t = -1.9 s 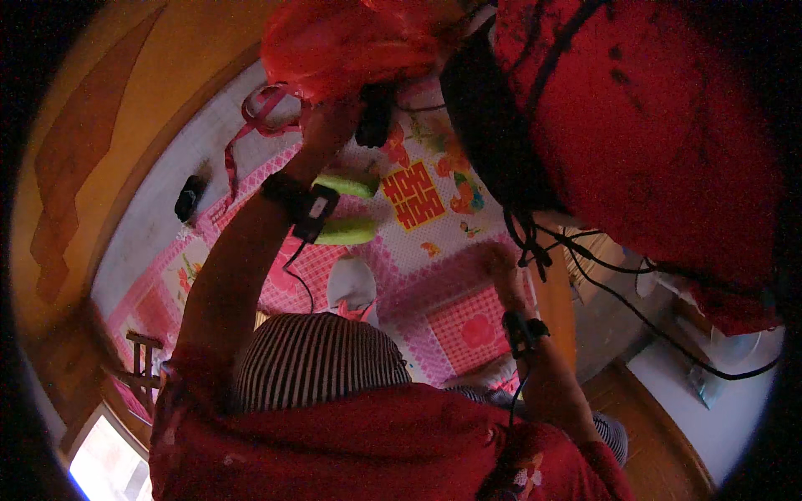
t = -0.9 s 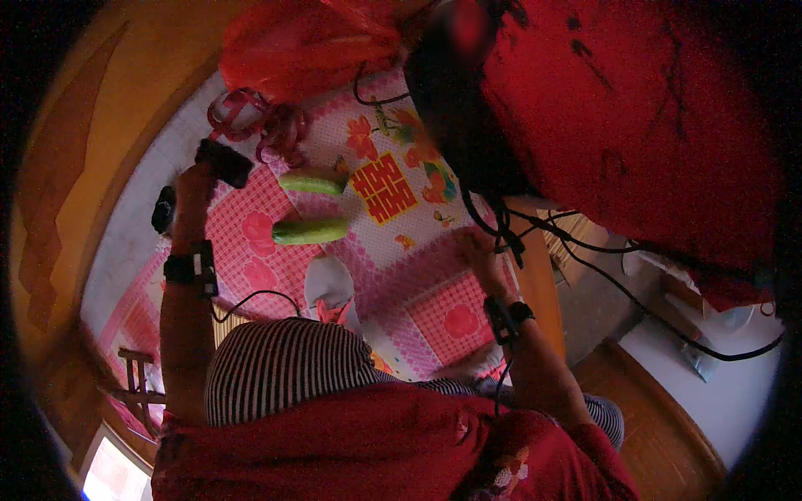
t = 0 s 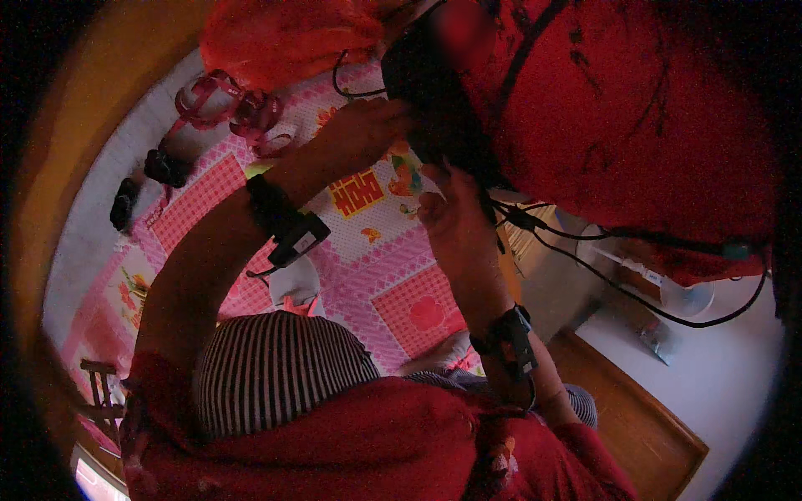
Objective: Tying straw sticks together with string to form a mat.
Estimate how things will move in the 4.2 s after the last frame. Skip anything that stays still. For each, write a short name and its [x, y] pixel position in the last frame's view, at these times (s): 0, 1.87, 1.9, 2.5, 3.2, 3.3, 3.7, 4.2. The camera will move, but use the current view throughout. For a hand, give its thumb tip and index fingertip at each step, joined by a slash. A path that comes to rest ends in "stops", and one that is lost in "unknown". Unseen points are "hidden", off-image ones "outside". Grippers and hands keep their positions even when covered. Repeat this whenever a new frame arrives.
black electronic box with white label and cables: hidden [486, 157] [490, 155] [501, 147] [445, 197] [442, 210] [487, 192] [488, 185]
left hand: [386, 138]/[408, 121] [405, 143]/[419, 131] [406, 144]/[419, 134] [435, 174]/[434, 161] [426, 160]/[442, 155] [416, 134]/[432, 131] [437, 64]/[446, 54] [474, 85]/[476, 82]
right hand: [447, 178]/[443, 161] [480, 177]/[520, 139] [486, 176]/[523, 139] [520, 179]/[552, 136] [462, 232]/[480, 174] [456, 241]/[456, 190] [493, 226]/[494, 173] [490, 221]/[494, 172]

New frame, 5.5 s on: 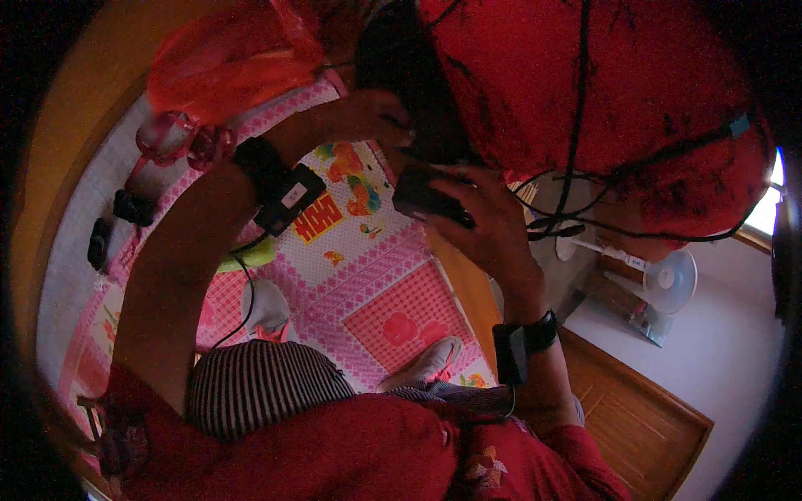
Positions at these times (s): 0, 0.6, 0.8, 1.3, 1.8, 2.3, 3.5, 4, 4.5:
black electronic box with white label and cables: [432, 195] [429, 194] [425, 192] [429, 191] [438, 175] [454, 175] [436, 171] stops
left hand: [401, 141]/[398, 130] [388, 148]/[399, 138] [374, 150]/[391, 145] [382, 152]/[397, 147] [389, 153]/[399, 147] [397, 164]/[410, 150] [374, 153]/[379, 128] [381, 159]/[386, 146] [385, 162]/[386, 157]
right hand: [435, 220]/[439, 182] [430, 217]/[438, 179] [428, 218]/[437, 175] [440, 218]/[455, 166] [435, 206]/[453, 139] [452, 202]/[471, 136] [436, 199]/[455, 135] [434, 203]/[452, 139] [434, 206]/[453, 142]

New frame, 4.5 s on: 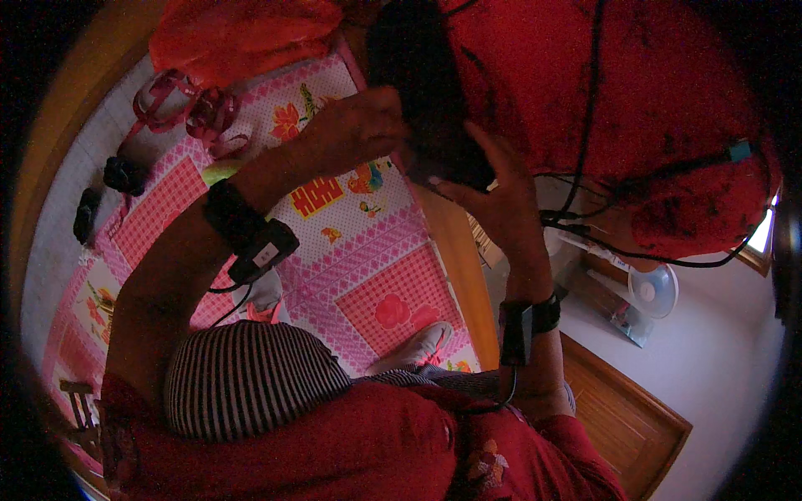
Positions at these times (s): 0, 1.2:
left hand: [399, 140]/[400, 136] [387, 81]/[394, 83]

